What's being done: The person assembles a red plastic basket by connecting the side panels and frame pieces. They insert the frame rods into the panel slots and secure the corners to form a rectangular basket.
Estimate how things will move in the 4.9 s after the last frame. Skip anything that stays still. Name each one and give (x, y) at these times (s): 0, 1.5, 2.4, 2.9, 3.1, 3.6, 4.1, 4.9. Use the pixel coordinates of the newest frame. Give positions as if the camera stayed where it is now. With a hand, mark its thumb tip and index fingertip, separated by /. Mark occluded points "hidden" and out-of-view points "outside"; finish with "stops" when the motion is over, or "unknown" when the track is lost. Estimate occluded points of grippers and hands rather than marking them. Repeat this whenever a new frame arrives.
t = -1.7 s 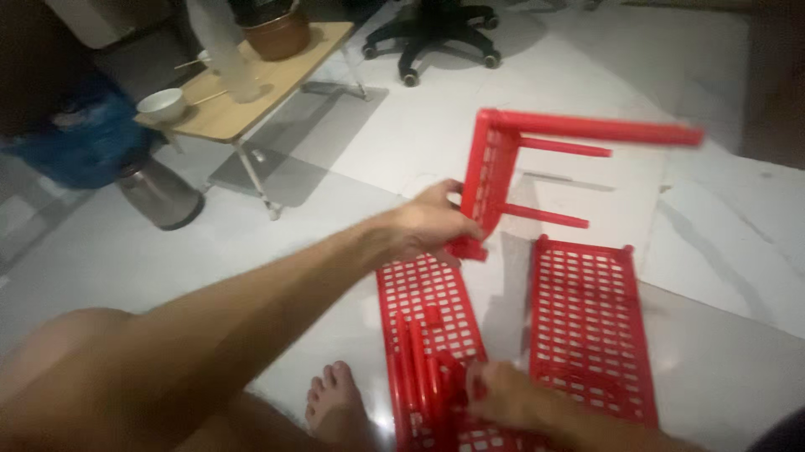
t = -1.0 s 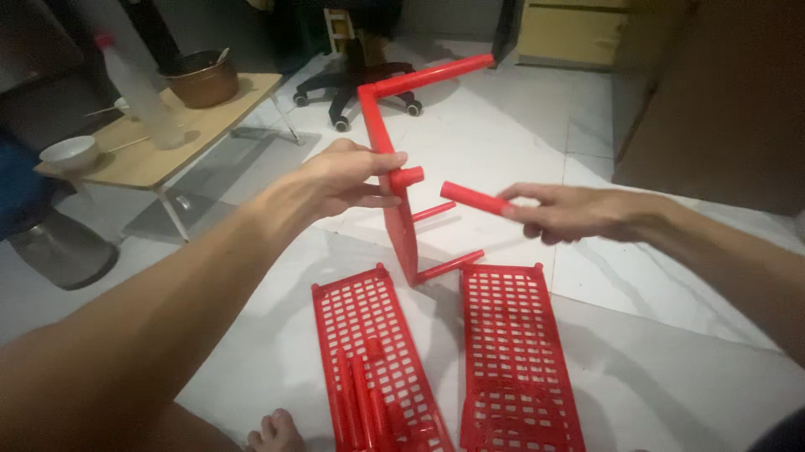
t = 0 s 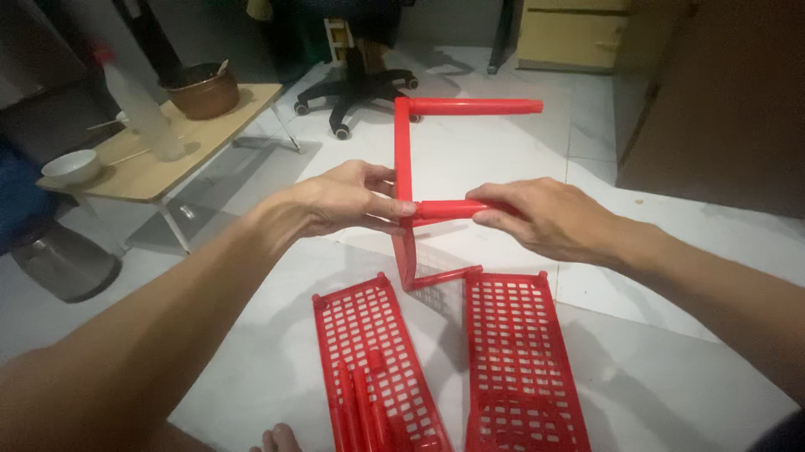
red lattice panel with attached rods: (404, 201) (403, 205) (403, 204) (390, 187) (381, 197) (368, 211) (366, 210) (350, 211)
red plastic rod: (478, 210) (466, 228) (469, 234) (461, 197) (456, 181) (409, 119) (435, 150) (438, 180)
left hand: (414, 210)/(395, 179) (409, 226)/(395, 184) (408, 230)/(409, 202) (393, 201)/(382, 174) (394, 197)/(384, 184) (341, 147)/(346, 154) (356, 163)/(360, 170) (352, 194)/(346, 200)
right hand: (476, 220)/(467, 199) (449, 223)/(456, 234) (453, 230)/(477, 256) (477, 185)/(485, 140) (507, 151)/(524, 119) (501, 210)/(512, 195) (502, 293)/(507, 292) (474, 442)/(479, 435)

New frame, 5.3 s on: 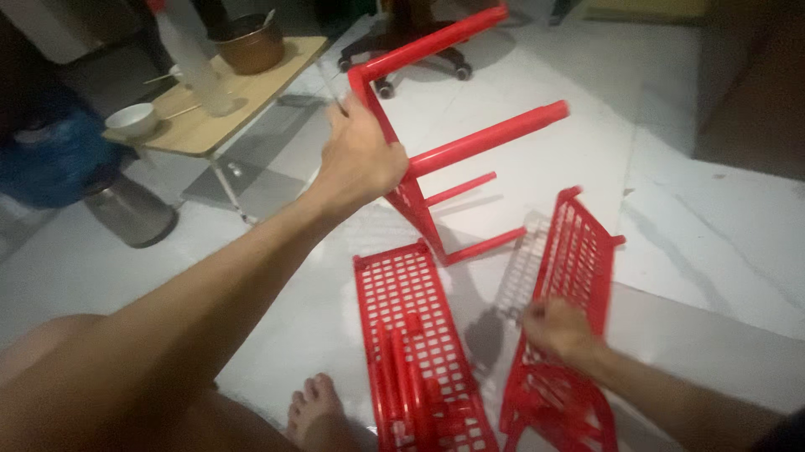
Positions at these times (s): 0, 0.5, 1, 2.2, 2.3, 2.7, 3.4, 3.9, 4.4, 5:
red lattice panel with attached rods: (400, 182) (442, 176) (434, 140) (424, 149) (420, 148) (408, 155) (407, 164) (401, 168) (411, 167) (406, 157)
red plastic rod: (488, 138) (520, 196) (492, 198) (466, 192) (466, 192) (480, 182) (488, 195) (478, 202) (485, 211) (486, 188)
red lattice panel: (566, 308) (600, 287) (614, 233) (625, 176) (621, 167) (624, 174) (624, 150) (597, 150) (613, 189) (619, 166)
left hand: (390, 149)/(363, 105) (423, 143)/(449, 125) (562, 245)/(546, 202) (576, 232)/(540, 193) (574, 232)/(538, 191) (567, 204)/(545, 171) (545, 206)/(528, 196) (524, 219)/(507, 213) (529, 215)/(525, 210) (534, 201)/(531, 190)
right hand: (525, 319)/(527, 321) (618, 201)/(601, 207) (658, 149)/(645, 154) (588, 153)/(588, 164) (573, 156)/(575, 172) (606, 127)/(593, 154) (595, 126)/(586, 149) (585, 136)/(577, 158) (584, 152)/(582, 175) (606, 131)/(593, 144)

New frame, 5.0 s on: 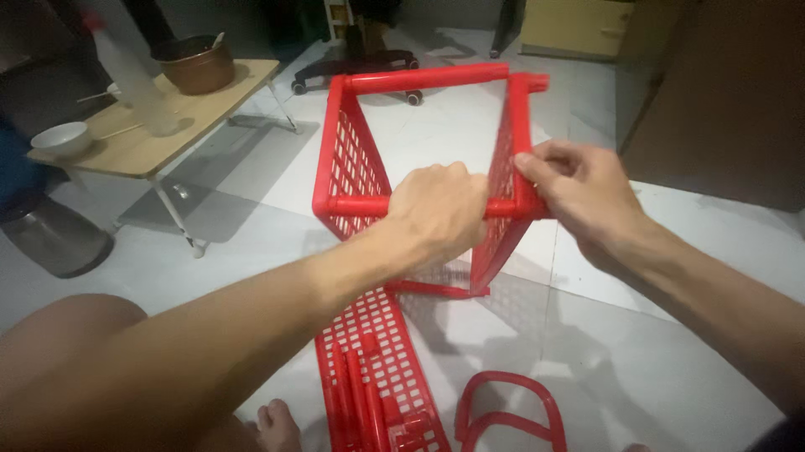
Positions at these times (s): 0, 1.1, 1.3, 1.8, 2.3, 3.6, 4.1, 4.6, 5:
red lattice panel with attached rods: (352, 180) (376, 170) (377, 170) (388, 183) (383, 183) (405, 213) (382, 231) (381, 242) (379, 248)
red plastic rod: (428, 207) (454, 166) (457, 163) (459, 181) (453, 187) (481, 212) (474, 264) (474, 284) (472, 288)
red lattice panel: (507, 188) (526, 172) (532, 166) (541, 187) (536, 179) (551, 204) (534, 198) (531, 203) (529, 206)
left hand: (470, 218)/(467, 208) (469, 171)/(457, 170) (500, 155)/(469, 161) (504, 172)/(476, 186) (468, 198)/(462, 192) (553, 160)/(519, 164) (482, 135)/(444, 129) (462, 142)/(443, 134) (448, 141)/(435, 141)
right hand: (525, 157)/(517, 167) (556, 124)/(550, 148) (561, 123)/(554, 141) (557, 134)/(554, 152) (551, 141)/(551, 150) (583, 127)/(571, 141) (564, 142)/(552, 159) (560, 130)/(545, 135) (556, 133)/(539, 136)

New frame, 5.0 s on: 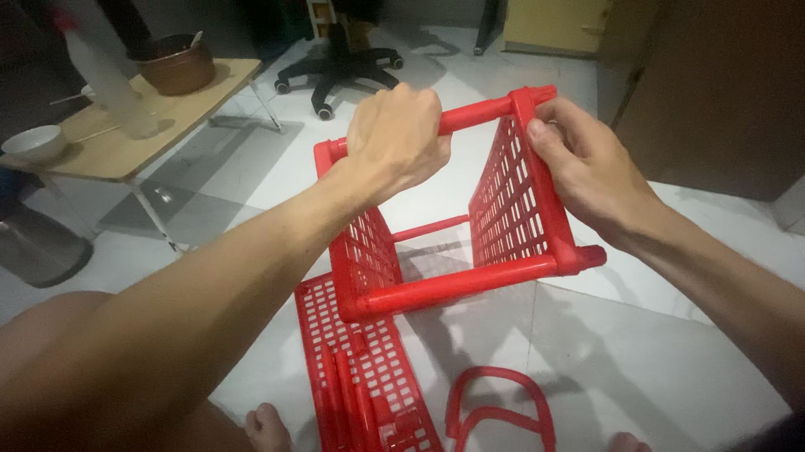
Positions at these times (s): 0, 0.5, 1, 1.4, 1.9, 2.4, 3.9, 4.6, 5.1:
red lattice panel with attached rods: (365, 245) (358, 246) (375, 256) (377, 248) (371, 266) (366, 257) (373, 285) (406, 261) (419, 262)
red plastic rod: (459, 282) (461, 289) (473, 294) (462, 291) (466, 301) (469, 291) (484, 287) (500, 263) (502, 258)
red lattice panel: (513, 198) (507, 201) (515, 196) (520, 199) (515, 215) (509, 195) (519, 180) (548, 176) (549, 172)
left hand: (431, 135)/(418, 136) (438, 158)/(415, 166) (427, 158)/(417, 150) (425, 154)/(412, 151) (441, 160)/(421, 159) (429, 153)/(417, 151) (433, 148)/(421, 144) (414, 171)/(366, 127) (381, 172)/(392, 172)
right hand: (537, 125)/(522, 129) (525, 124)/(509, 128) (525, 133)/(511, 138) (520, 136)/(509, 150) (516, 126)/(520, 134) (521, 115)/(503, 120) (516, 110)/(507, 109) (554, 96)/(545, 95) (557, 93)/(553, 88)

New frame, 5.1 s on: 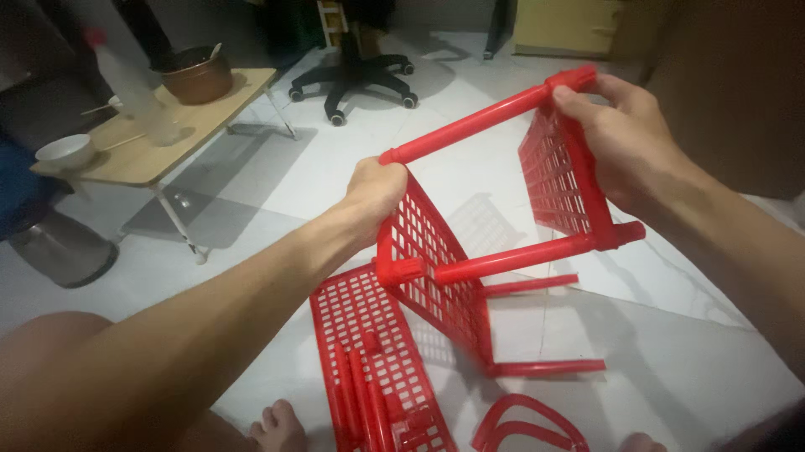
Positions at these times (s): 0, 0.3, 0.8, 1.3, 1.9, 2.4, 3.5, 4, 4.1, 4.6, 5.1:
red lattice panel with attached rods: (430, 264) (410, 235) (405, 206) (387, 185) (388, 207) (388, 236) (391, 223) (392, 203) (390, 206) (400, 206) (415, 220)
red plastic rod: (513, 259) (505, 251) (499, 244) (508, 249) (501, 246) (494, 253) (487, 253) (487, 250) (485, 250) (487, 279) (492, 302)
red lattice panel: (560, 173) (552, 166) (553, 161) (556, 170) (551, 163) (541, 169) (536, 174) (533, 173) (534, 175) (538, 224) (556, 256)
left hand: (393, 175)/(404, 175) (387, 152)/(391, 140) (386, 133)/(383, 110) (388, 120)/(378, 86) (386, 128)/(384, 100) (388, 141)/(394, 133) (378, 134)/(380, 113) (381, 126)/(384, 97) (383, 127)/(389, 100) (416, 142)/(415, 104) (445, 154)/(448, 115)
right hand: (567, 95)/(563, 90) (570, 84)/(559, 86) (586, 77)/(576, 74) (584, 71)/(565, 79) (586, 82)/(569, 81) (574, 96)/(562, 90) (564, 93)/(549, 93) (576, 93)/(565, 95) (573, 89)/(563, 94) (505, 150)/(511, 99) (495, 158)/(509, 152)

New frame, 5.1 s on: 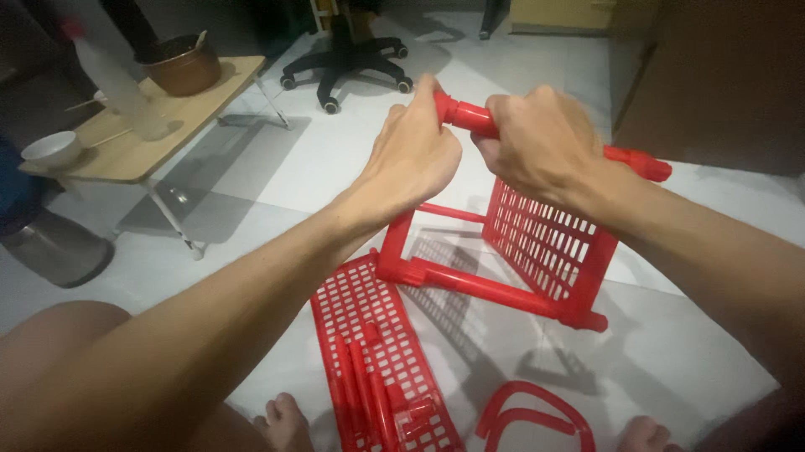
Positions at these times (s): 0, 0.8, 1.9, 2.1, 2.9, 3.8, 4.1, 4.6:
red lattice panel with attached rods: (405, 207) (398, 182) (399, 174) (404, 175) (405, 183) (407, 167) (405, 165) (399, 160)
red plastic rod: (488, 289) (481, 277) (483, 245) (486, 245) (482, 236) (485, 243) (482, 239) (483, 228)
red lattice panel: (553, 239) (542, 236) (573, 184) (575, 178) (556, 183) (547, 179) (547, 177) (541, 168)
left hand: (434, 136)/(436, 93) (425, 114)/(430, 76) (409, 101)/(422, 77) (414, 102)/(422, 74) (418, 136)/(400, 104) (400, 171)/(394, 179) (402, 172)/(393, 179) (407, 161)/(392, 178)
right hand: (488, 138)/(502, 132) (470, 127)/(493, 82) (383, 231)/(411, 260) (386, 226)/(420, 260) (399, 232)/(418, 221) (397, 238)/(415, 249) (404, 238)/(418, 245) (411, 243)/(427, 232)

